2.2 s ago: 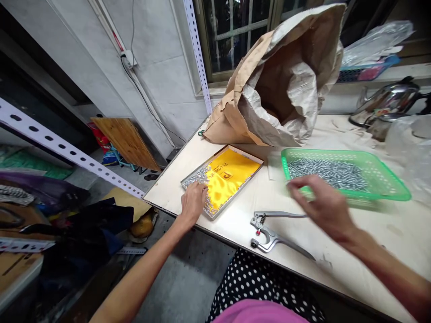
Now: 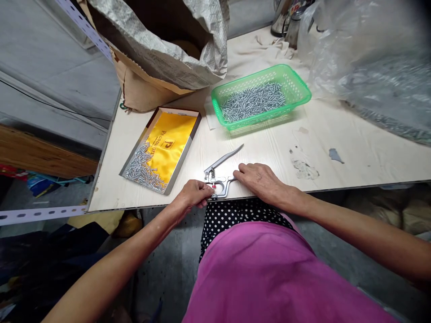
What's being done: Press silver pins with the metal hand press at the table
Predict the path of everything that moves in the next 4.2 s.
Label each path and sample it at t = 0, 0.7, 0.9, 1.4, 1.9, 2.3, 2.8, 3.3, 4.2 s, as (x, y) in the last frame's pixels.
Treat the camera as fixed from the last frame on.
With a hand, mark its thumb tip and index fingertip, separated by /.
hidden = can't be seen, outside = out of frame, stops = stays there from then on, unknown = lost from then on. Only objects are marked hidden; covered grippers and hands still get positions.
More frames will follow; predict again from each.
left hand: (215, 190)/(211, 195) (217, 191)/(213, 196) (219, 191)/(213, 195) (216, 191)/(213, 198) (231, 183)/(232, 163) (234, 178)/(231, 175) (149, 172)/(154, 175) (151, 170)/(154, 173) (204, 195)/(205, 194)
right hand: (245, 177)/(241, 181) (236, 150)/(236, 155) (235, 149)/(235, 153) (238, 183)/(238, 164) (237, 182)/(235, 165) (235, 175)/(239, 174) (236, 181)/(236, 172) (236, 181)/(238, 173) (203, 190)/(206, 190)

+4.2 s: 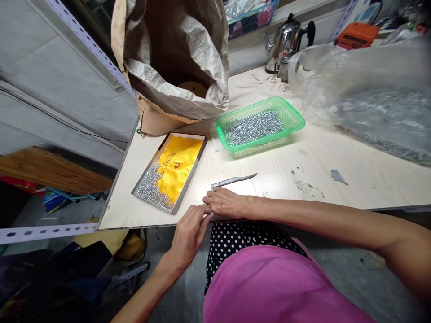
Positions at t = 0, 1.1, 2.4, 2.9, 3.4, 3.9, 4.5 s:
metal hand press: (226, 192) (221, 192) (226, 206) (229, 196) (235, 189) (239, 196) (240, 197)
left hand: (211, 214)/(212, 213) (219, 183)/(219, 183) (170, 192)/(167, 190) (246, 208)/(253, 201) (260, 201)/(264, 201) (228, 197)/(224, 204) (236, 209)/(225, 215)
right hand: (209, 209)/(212, 210) (214, 222)/(209, 225) (179, 165)/(174, 164) (232, 175)/(236, 177) (238, 162)/(241, 165) (248, 204)/(249, 200) (251, 205)/(252, 202)

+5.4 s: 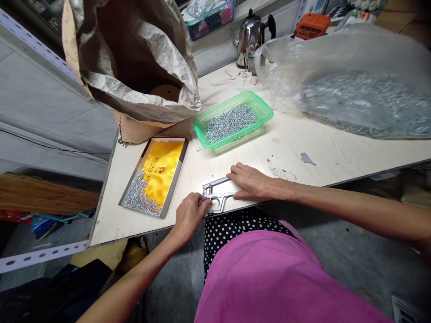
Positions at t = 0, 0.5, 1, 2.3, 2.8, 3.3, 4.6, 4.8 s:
metal hand press: (221, 192) (228, 188) (228, 185) (210, 189) (209, 187) (212, 184) (216, 189) (217, 191)
left hand: (211, 200)/(206, 205) (234, 192)/(229, 182) (232, 184)/(226, 185) (143, 193)/(147, 192) (141, 192)/(146, 192) (179, 190)/(181, 192) (211, 202)/(208, 206) (213, 205)/(208, 209)
right hand: (234, 196)/(232, 183) (233, 190)/(233, 181) (231, 185)/(235, 181) (190, 167)/(192, 171) (215, 180)/(214, 179) (224, 186)/(223, 188) (226, 193)/(213, 165) (227, 196)/(214, 169)

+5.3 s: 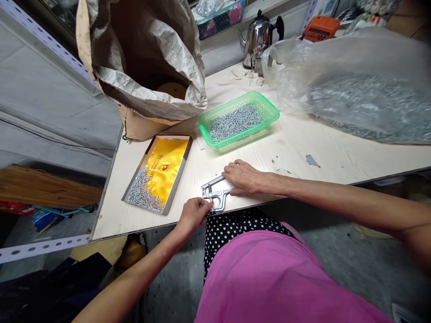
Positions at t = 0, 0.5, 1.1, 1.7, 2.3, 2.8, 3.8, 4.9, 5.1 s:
metal hand press: (221, 191) (228, 187) (227, 184) (216, 193) (207, 199) (214, 196) (220, 193) stops
left hand: (212, 203)/(209, 209) (231, 193)/(226, 174) (231, 188)/(223, 177) (257, 210)/(246, 188) (149, 186)/(152, 185) (147, 182)/(150, 184) (216, 203)/(210, 210) stops
right hand: (231, 191)/(229, 180) (237, 191)/(233, 175) (234, 186)/(231, 174) (217, 174)/(216, 175) (201, 189)/(197, 193) (218, 179)/(216, 180) (235, 194)/(227, 193) stops

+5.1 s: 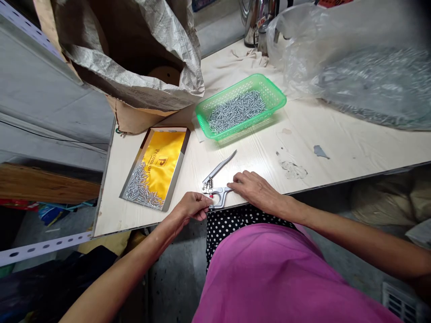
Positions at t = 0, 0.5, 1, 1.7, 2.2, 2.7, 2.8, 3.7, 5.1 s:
metal hand press: (222, 188) (222, 187) (222, 188) (229, 183) (227, 178) (216, 190) (214, 197) (214, 195) (220, 189)
left hand: (217, 201)/(210, 207) (217, 202)/(209, 207) (213, 193)/(208, 198) (231, 188)/(226, 178) (230, 188)/(224, 172) (262, 211)/(253, 188) (263, 222)/(258, 200) (145, 180)/(148, 181) (213, 198)/(206, 206)
right hand: (237, 191)/(230, 189) (235, 193)/(220, 165) (232, 189)/(230, 176) (238, 182)/(239, 177) (234, 180)/(232, 169) (221, 165)/(222, 166) (212, 190)/(213, 190) (220, 168)/(217, 165) (227, 192)/(229, 191)

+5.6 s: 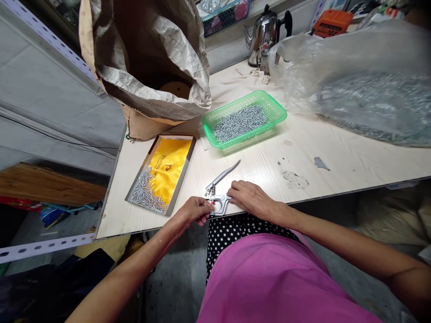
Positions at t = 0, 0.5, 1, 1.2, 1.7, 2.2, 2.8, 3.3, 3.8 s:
metal hand press: (224, 196) (223, 195) (226, 194) (231, 192) (230, 187) (226, 182) (214, 194) (211, 192) (212, 195)
left hand: (219, 208)/(210, 212) (217, 208)/(211, 211) (230, 206)/(228, 191) (234, 201)/(236, 180) (233, 190)/(227, 183) (233, 192)/(229, 177) (255, 211)/(245, 192) (256, 216)/(247, 189) (150, 187)/(137, 187)
right hand: (231, 200)/(232, 198) (235, 199)/(228, 177) (234, 198)/(223, 179) (241, 202)/(230, 177) (237, 185)/(238, 180) (235, 182)/(231, 168) (210, 200)/(209, 199) (185, 212)/(188, 214) (228, 151)/(221, 135)

